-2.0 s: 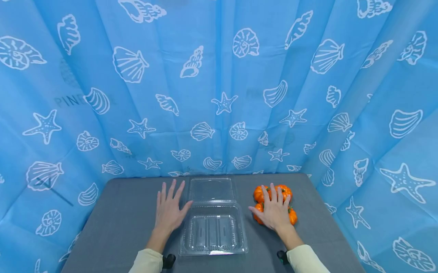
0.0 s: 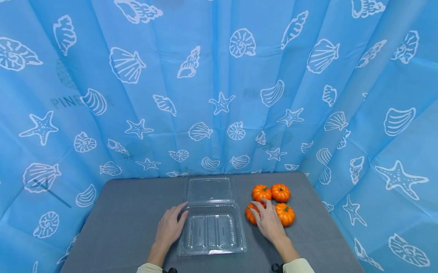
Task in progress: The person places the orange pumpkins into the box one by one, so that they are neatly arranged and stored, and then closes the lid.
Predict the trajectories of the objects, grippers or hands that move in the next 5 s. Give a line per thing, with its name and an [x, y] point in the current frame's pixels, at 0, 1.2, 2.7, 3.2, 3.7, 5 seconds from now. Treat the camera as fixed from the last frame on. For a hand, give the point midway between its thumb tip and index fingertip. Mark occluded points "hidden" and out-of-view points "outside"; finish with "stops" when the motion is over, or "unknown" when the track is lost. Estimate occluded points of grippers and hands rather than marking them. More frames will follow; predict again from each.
small orange pumpkin: [255, 213] [255, 205] [231, 211] [226, 221] [225, 228] [225, 233]
left hand: [191, 207] [191, 213] [188, 215] stops
right hand: [255, 207] [260, 199] [237, 211] [232, 221] [230, 228] [229, 230]

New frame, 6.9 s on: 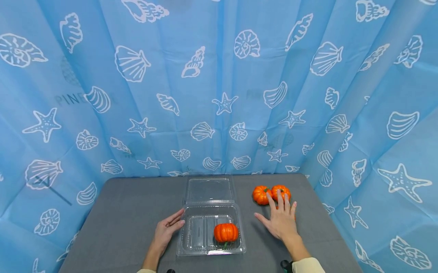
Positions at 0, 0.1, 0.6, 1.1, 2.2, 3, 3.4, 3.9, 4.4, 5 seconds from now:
small orange pumpkin: [284, 216] [284, 216] [284, 216] [283, 216] [273, 210] [260, 202] [252, 200] [243, 197] [230, 201] [217, 207]
right hand: [265, 204] [268, 204] [282, 205] [292, 206] [279, 203] [263, 196] [253, 193] [245, 193] [234, 202] [221, 208]

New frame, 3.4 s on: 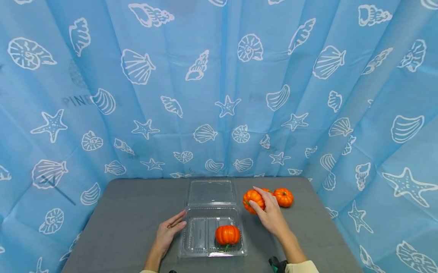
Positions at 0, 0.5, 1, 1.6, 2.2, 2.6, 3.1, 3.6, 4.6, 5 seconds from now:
small orange pumpkin: [254, 202] [245, 199] [232, 203] [219, 209] [206, 222] [199, 230] [197, 234] [197, 236] stops
right hand: [256, 195] [247, 195] [237, 204] [223, 210] [211, 223] [203, 231] [201, 233] [199, 236] [206, 211] [213, 209]

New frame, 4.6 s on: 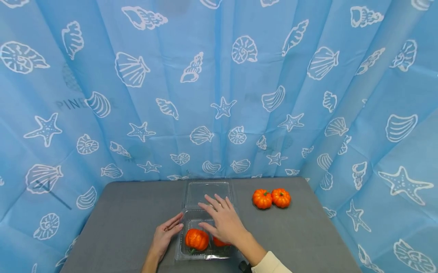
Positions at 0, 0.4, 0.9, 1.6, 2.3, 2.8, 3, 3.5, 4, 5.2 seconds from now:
small orange pumpkin: [262, 199] [262, 199] [262, 199] [262, 199] [262, 199] [258, 199] [258, 199] [259, 201] [258, 202] [246, 197]
right hand: [203, 213] [210, 211] [224, 202] [244, 195] [259, 194] [263, 194] [263, 195] [263, 199] [261, 201] [247, 191]

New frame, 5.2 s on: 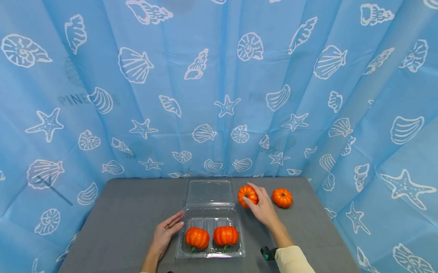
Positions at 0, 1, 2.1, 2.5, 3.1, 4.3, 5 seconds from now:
small orange pumpkin: [248, 196] [233, 200] [226, 212] [225, 216] stops
right hand: [249, 190] [236, 197] [230, 211] [231, 215] [228, 214] [229, 205] [243, 203]

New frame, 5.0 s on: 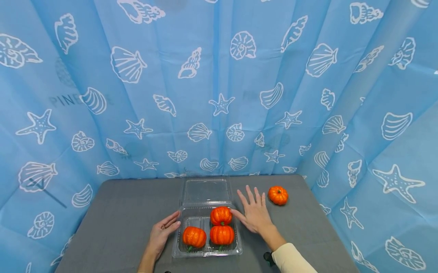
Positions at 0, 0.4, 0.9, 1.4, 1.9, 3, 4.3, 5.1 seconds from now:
small orange pumpkin: [278, 196] [278, 196] [278, 196] [278, 196] [277, 194] [272, 194] [257, 193] [239, 186]
right hand: [239, 201] [247, 197] [262, 190] [275, 191] [284, 192] [279, 191] [265, 188] [247, 183]

